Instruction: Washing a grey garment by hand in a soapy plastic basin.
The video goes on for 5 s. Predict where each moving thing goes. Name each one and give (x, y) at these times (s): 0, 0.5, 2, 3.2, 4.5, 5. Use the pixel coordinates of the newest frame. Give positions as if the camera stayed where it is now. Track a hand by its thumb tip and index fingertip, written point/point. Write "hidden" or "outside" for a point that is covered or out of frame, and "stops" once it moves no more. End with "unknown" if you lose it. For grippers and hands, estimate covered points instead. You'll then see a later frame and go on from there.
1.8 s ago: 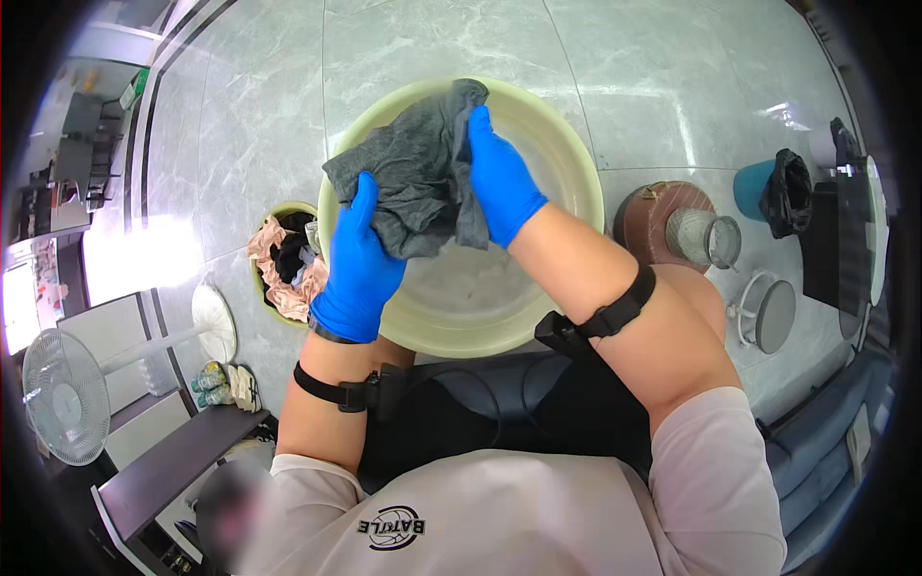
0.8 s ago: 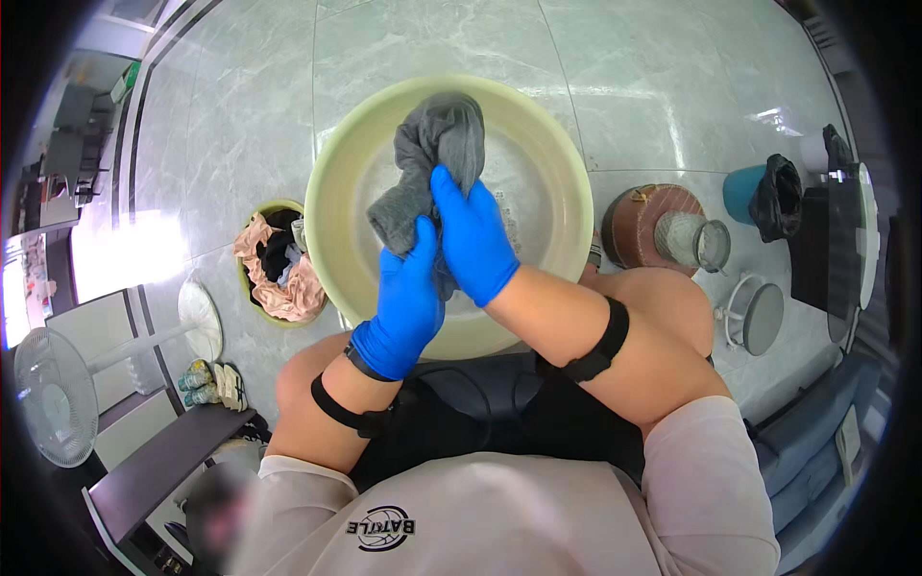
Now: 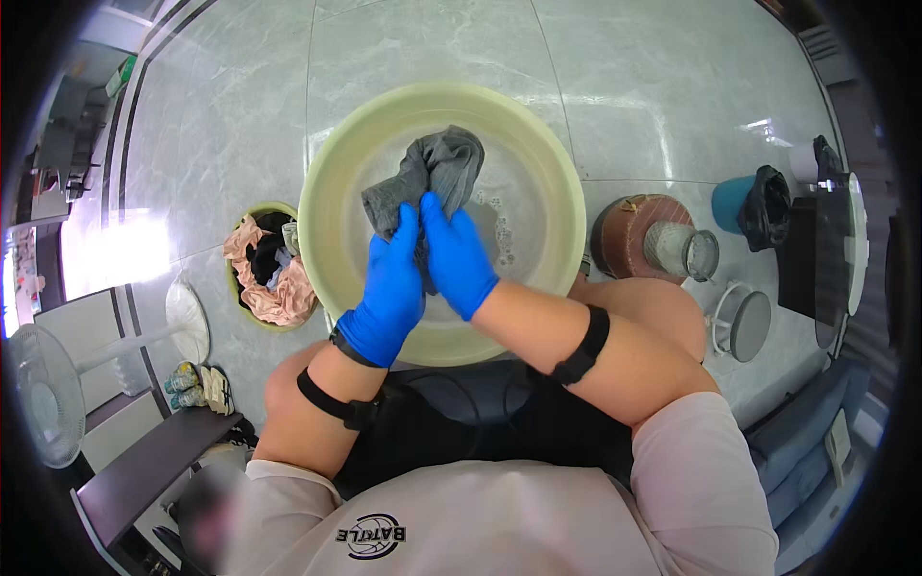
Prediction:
grey garment: (428, 176) (433, 192) (366, 173) (398, 197) (443, 232) (450, 222)
left hand: (404, 205)/(424, 188) (406, 200)/(430, 189) (358, 198)/(378, 168) (345, 215)/(368, 170) (329, 171)/(337, 166) (378, 177)/(396, 176)
right hand: (427, 205)/(416, 201) (422, 224)/(420, 210) (403, 258)/(388, 198) (452, 161)/(436, 124) (445, 255)/(453, 223) (470, 227)/(458, 179)

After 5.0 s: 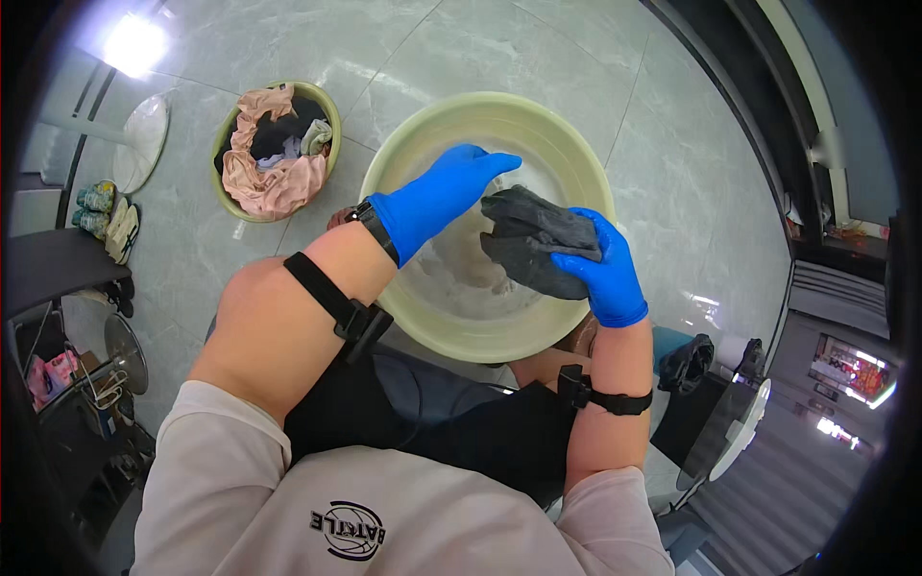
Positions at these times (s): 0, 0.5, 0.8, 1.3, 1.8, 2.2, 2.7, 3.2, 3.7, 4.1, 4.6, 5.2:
grey garment: (536, 240) (536, 218) (521, 213) (507, 223) (507, 230) (496, 209) (517, 242) (505, 239) (516, 202) (519, 249) (522, 207) (522, 199)
left hand: (514, 165)/(510, 171) (521, 165)/(529, 172) (519, 185)/(513, 191) (506, 181)/(512, 188) (510, 208)/(517, 216) (479, 156)/(500, 163) (514, 202)/(527, 213) (505, 215)/(512, 226) (495, 171)/(509, 178) (516, 223)/(528, 233) (505, 203)/(517, 218) (500, 159)/(527, 160)
right hand: (556, 256)/(562, 214) (577, 206)/(564, 197) (537, 218)/(540, 206) (538, 191)/(506, 191) (531, 190)/(505, 195) (530, 214)/(523, 183) (553, 190)/(510, 188) (533, 197)/(511, 202) (541, 226)/(556, 200) (555, 192)/(527, 203) (542, 204)/(548, 194) (535, 231)/(581, 181)

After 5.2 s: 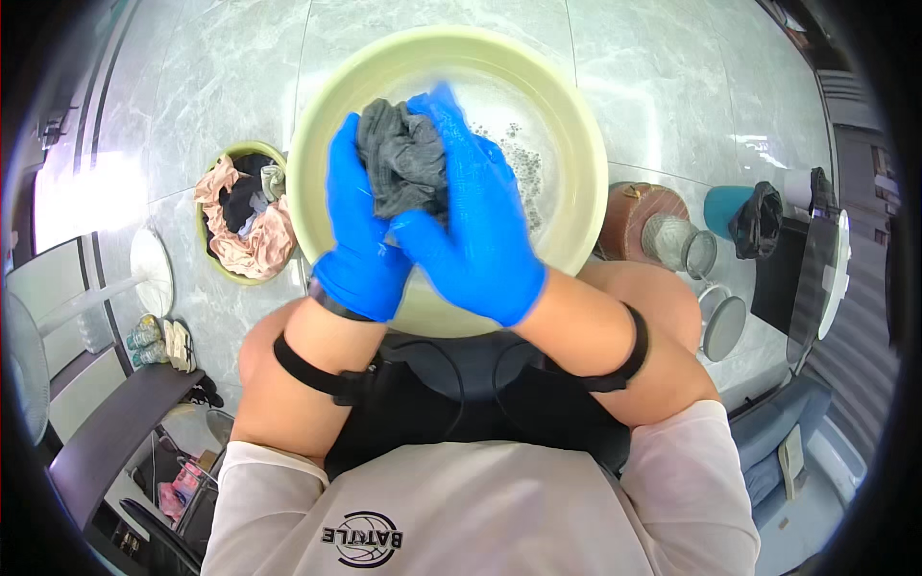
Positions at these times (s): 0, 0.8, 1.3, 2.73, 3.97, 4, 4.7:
grey garment: (403, 158) (410, 163) (487, 162) (480, 154) (466, 137) (465, 139) (450, 135)
left hand: (366, 128)/(402, 105) (382, 174)/(357, 117) (500, 240)/(476, 213) (459, 160)/(476, 129) (413, 113)/(437, 96) (401, 107)/(426, 92) (377, 138)/(407, 99)
right hand: (412, 196)/(454, 94) (492, 88)/(431, 115) (522, 125)/(469, 120) (515, 94)/(465, 106) (536, 78)/(481, 83) (535, 79)/(482, 86) (509, 109)/(497, 95)

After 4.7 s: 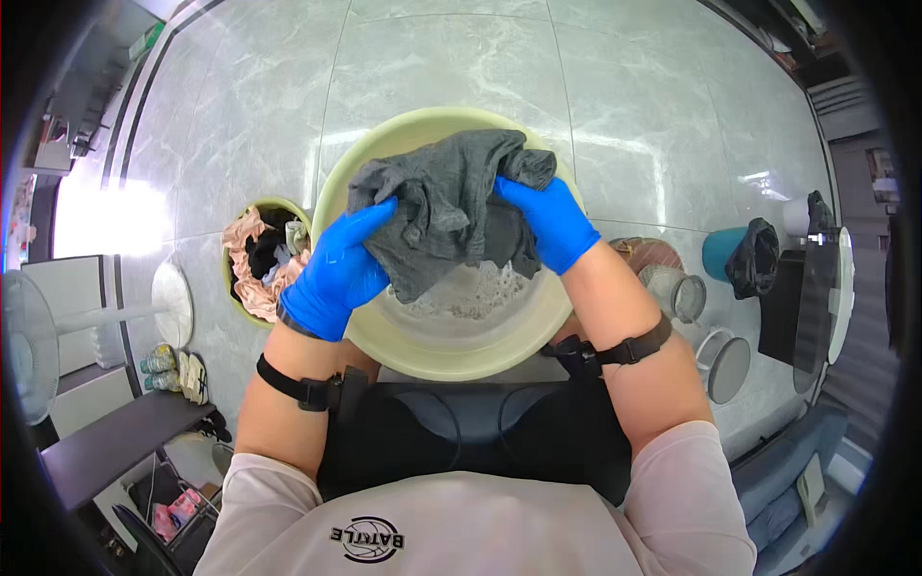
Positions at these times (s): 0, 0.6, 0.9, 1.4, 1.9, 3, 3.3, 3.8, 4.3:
grey garment: (447, 206) (413, 204) (417, 209) (421, 217) (393, 187) (376, 201) (381, 204) (443, 195) (483, 166)
left hand: (387, 208)/(412, 176) (375, 181)/(420, 155) (375, 187)/(412, 161) (373, 174)/(413, 154) (328, 161)/(386, 135) (270, 171)/(338, 143) (287, 170)/(351, 142) (353, 140)/(440, 133) (363, 186)/(385, 171)
right hand: (496, 182)/(488, 169) (427, 241)/(465, 152) (481, 169)/(477, 133) (458, 207)/(472, 144) (432, 265)/(419, 221) (479, 206)/(464, 202) (479, 200)/(495, 179) (449, 261)/(445, 227) (541, 146)/(510, 111)

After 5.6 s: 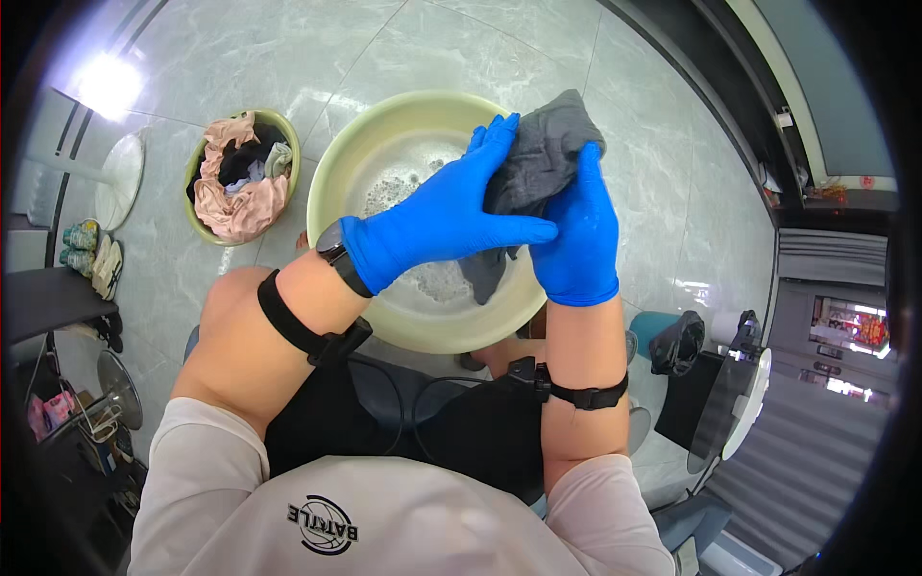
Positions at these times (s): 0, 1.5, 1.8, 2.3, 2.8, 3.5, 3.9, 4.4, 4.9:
grey garment: (536, 166) (464, 138) (468, 149) (433, 153) (493, 160) (507, 204) (457, 211) (456, 181) (465, 219)
left hand: (546, 236)/(512, 119) (382, 105)/(421, 105) (389, 101)/(440, 100) (374, 71)/(426, 65) (405, 99)/(459, 102) (368, 181)/(414, 174) (359, 168)/(407, 160) (299, 173)/(357, 155) (375, 196)/(419, 200)
right hand: (608, 144)/(541, 120) (558, 141)/(562, 139) (565, 134)/(575, 133) (455, 251)/(485, 199) (639, 170)/(651, 145) (677, 147)/(690, 141) (607, 159)/(609, 156) (624, 139)/(614, 134) (577, 112)/(580, 110)

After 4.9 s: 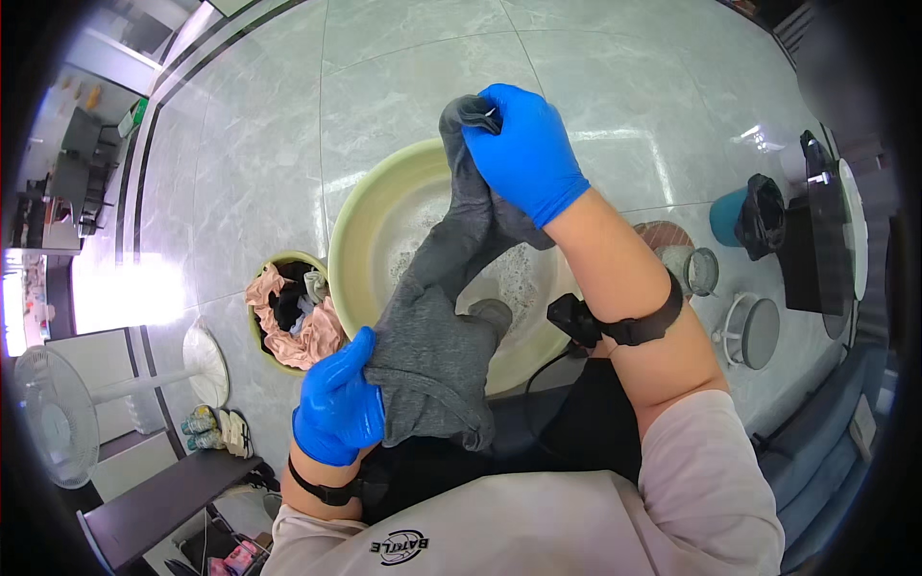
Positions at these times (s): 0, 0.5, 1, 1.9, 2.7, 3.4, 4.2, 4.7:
grey garment: (439, 295) (443, 287) (424, 260) (417, 299) (413, 294) (447, 293) (420, 260) (437, 268)
left hand: (354, 332)/(395, 304) (335, 352)/(380, 317) (355, 299)/(396, 278) (370, 264)/(414, 244) (397, 270)/(425, 259) (433, 333)/(451, 290) (452, 290)/(441, 271) (407, 282)/(414, 262)
right hand: (478, 113)/(483, 104) (511, 98)/(519, 100) (511, 91)/(509, 101) (454, 299)/(434, 273) (454, 353)/(410, 320) (444, 236)/(445, 226) (419, 183)/(427, 186) (423, 171)/(433, 162)

